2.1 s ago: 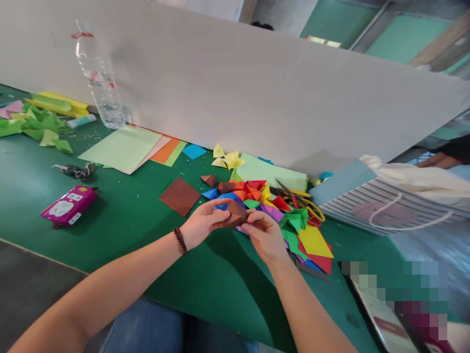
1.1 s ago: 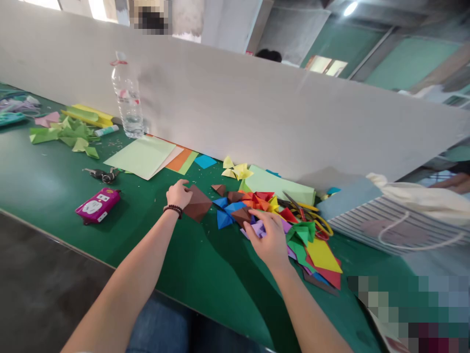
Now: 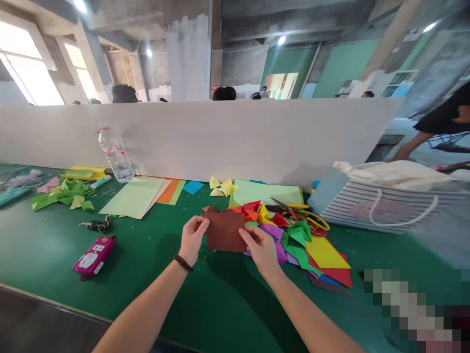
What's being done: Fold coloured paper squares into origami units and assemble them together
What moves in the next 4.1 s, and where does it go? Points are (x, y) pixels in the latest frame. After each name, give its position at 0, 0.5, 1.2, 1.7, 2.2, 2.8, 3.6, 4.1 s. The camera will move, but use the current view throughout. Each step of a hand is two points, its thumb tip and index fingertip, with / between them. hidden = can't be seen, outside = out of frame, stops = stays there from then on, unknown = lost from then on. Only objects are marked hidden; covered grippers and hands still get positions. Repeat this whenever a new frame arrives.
brown paper square: (225, 231) (230, 234) (223, 228) (214, 232) (226, 245) (224, 230) (224, 264) (226, 273)
left hand: (210, 219)/(208, 226) (212, 224)/(215, 232) (207, 221)/(206, 225) (201, 218)/(200, 222) (221, 240)/(222, 227) (223, 243)/(225, 222) (217, 265)/(216, 263) (230, 314)/(237, 296)
right hand: (241, 229)/(239, 231) (247, 228)/(246, 225) (252, 234)/(248, 218) (245, 240)/(232, 232) unknown

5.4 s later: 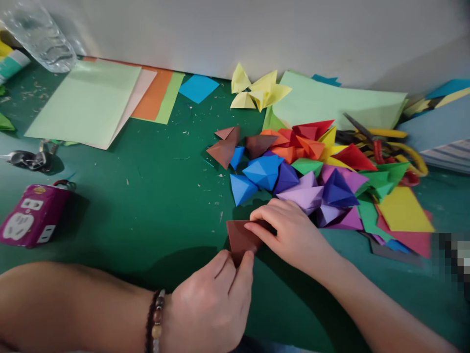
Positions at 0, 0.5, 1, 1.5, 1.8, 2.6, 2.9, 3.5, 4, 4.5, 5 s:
brown paper square: (242, 238) (243, 239) (243, 235) (243, 235) (248, 235) (249, 235) (245, 254) (245, 249) (248, 248) stops
left hand: (249, 307)/(255, 270) (250, 298)/(261, 267) (250, 296)/(253, 251) (248, 299)/(253, 252) (245, 312)/(251, 253) (246, 298)/(250, 247) (239, 238)/(240, 231) (237, 238)/(232, 240) (241, 240)/(235, 242) (244, 243)/(235, 242) (240, 240)/(235, 242)
right hand: (247, 223)/(255, 229) (246, 223)/(255, 227) (246, 222)/(254, 227) (246, 223)/(255, 228) (246, 223)/(255, 227) (247, 222)/(256, 227) (248, 222)/(253, 225) (236, 258)/(236, 257) (235, 261)/(241, 262) (234, 266)/(242, 266) (242, 266)/(246, 266)

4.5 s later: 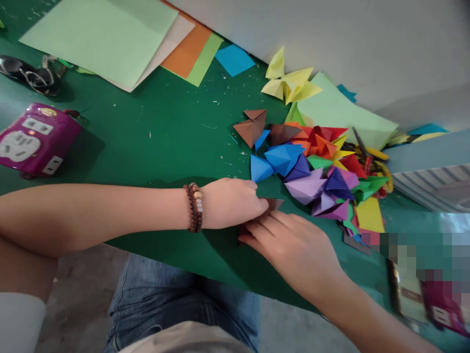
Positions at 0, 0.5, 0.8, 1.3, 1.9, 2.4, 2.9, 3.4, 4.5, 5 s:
brown paper square: (264, 213) (262, 216) (264, 216) (260, 218) (258, 222) (257, 219) (257, 218) (256, 219) (260, 217) (261, 215)
left hand: (259, 211)/(246, 211) (252, 209)/(245, 211) (249, 209)/(245, 211) (245, 214)/(245, 210) (243, 216)/(245, 210) (244, 216)/(243, 210) (244, 209)/(244, 208) (245, 210)/(242, 210) (248, 297)/(255, 232) (246, 296)/(253, 232)
right hand: (245, 230)/(249, 232) (252, 230)/(252, 233) (251, 236)/(249, 238) (251, 246)/(252, 250) (248, 250)/(250, 257) (257, 238)/(252, 233) (247, 242)/(249, 228) (252, 237)/(250, 225) (268, 245)/(257, 235) (280, 236)/(273, 231)

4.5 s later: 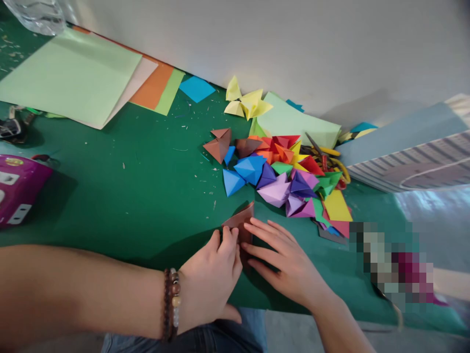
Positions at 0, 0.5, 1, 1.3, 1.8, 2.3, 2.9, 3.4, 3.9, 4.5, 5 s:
left hand: (241, 317)/(239, 246) (239, 316)/(238, 246) (229, 316)/(239, 245) (226, 314)/(239, 245) (226, 314)/(239, 246) (226, 316)/(241, 245) (226, 313)/(240, 245) (227, 312)/(240, 244) stops
right hand: (253, 257)/(241, 249) (261, 246)/(253, 242) (262, 224)/(258, 224) (262, 219)/(258, 219) (262, 205)/(259, 204) (260, 208)/(258, 206) (256, 222)/(251, 223) (254, 242)/(251, 243) (254, 264)/(251, 264) (263, 266)/(260, 266) (261, 235)/(258, 236)

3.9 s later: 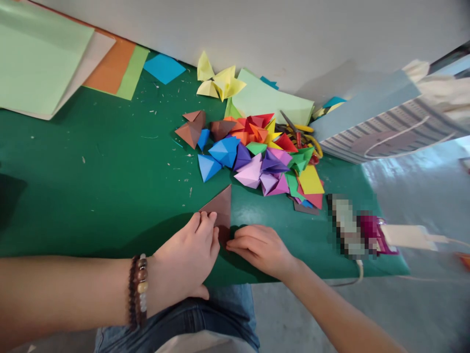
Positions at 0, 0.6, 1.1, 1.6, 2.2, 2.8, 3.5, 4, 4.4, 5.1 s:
brown paper square: (221, 212) (221, 213) (221, 212) (220, 213) (219, 221) (221, 229) (222, 232) (224, 234) (231, 229) (226, 235)
left hand: (207, 293)/(217, 229) (207, 295)/(217, 229) (207, 293)/(218, 228) (208, 294)/(217, 229) (216, 292)/(229, 249) (212, 289)/(210, 253) (214, 288)/(211, 254) (211, 293)/(215, 250) (214, 298)/(218, 243) (210, 299)/(213, 251)
right hand: (230, 247)/(228, 247) (239, 247)/(235, 247) (236, 218)/(234, 219) (237, 191)/(234, 189) (231, 214)/(214, 206) (230, 218)/(208, 209) (231, 218)/(213, 213) (233, 220)/(221, 221) (245, 222)/(239, 226) (239, 240)/(234, 234)

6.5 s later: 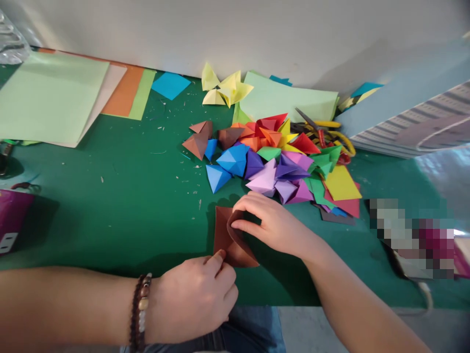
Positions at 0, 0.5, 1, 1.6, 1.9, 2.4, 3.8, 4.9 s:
brown paper square: (231, 240) (226, 227) (226, 232) (224, 232) stops
left hand: (231, 311)/(226, 288) (245, 309)/(265, 273) (233, 299)/(236, 264) (230, 294)/(230, 266) (231, 295)/(227, 270) (228, 290)/(230, 263) (229, 291)/(227, 268) (229, 290)/(230, 267)
right hand: (233, 221)/(233, 221) (223, 218)/(230, 218) (227, 216)/(226, 221) (225, 213)/(222, 218) (226, 214)/(222, 218) (225, 215)/(224, 220) (222, 216)/(223, 220) (221, 216)/(223, 219)

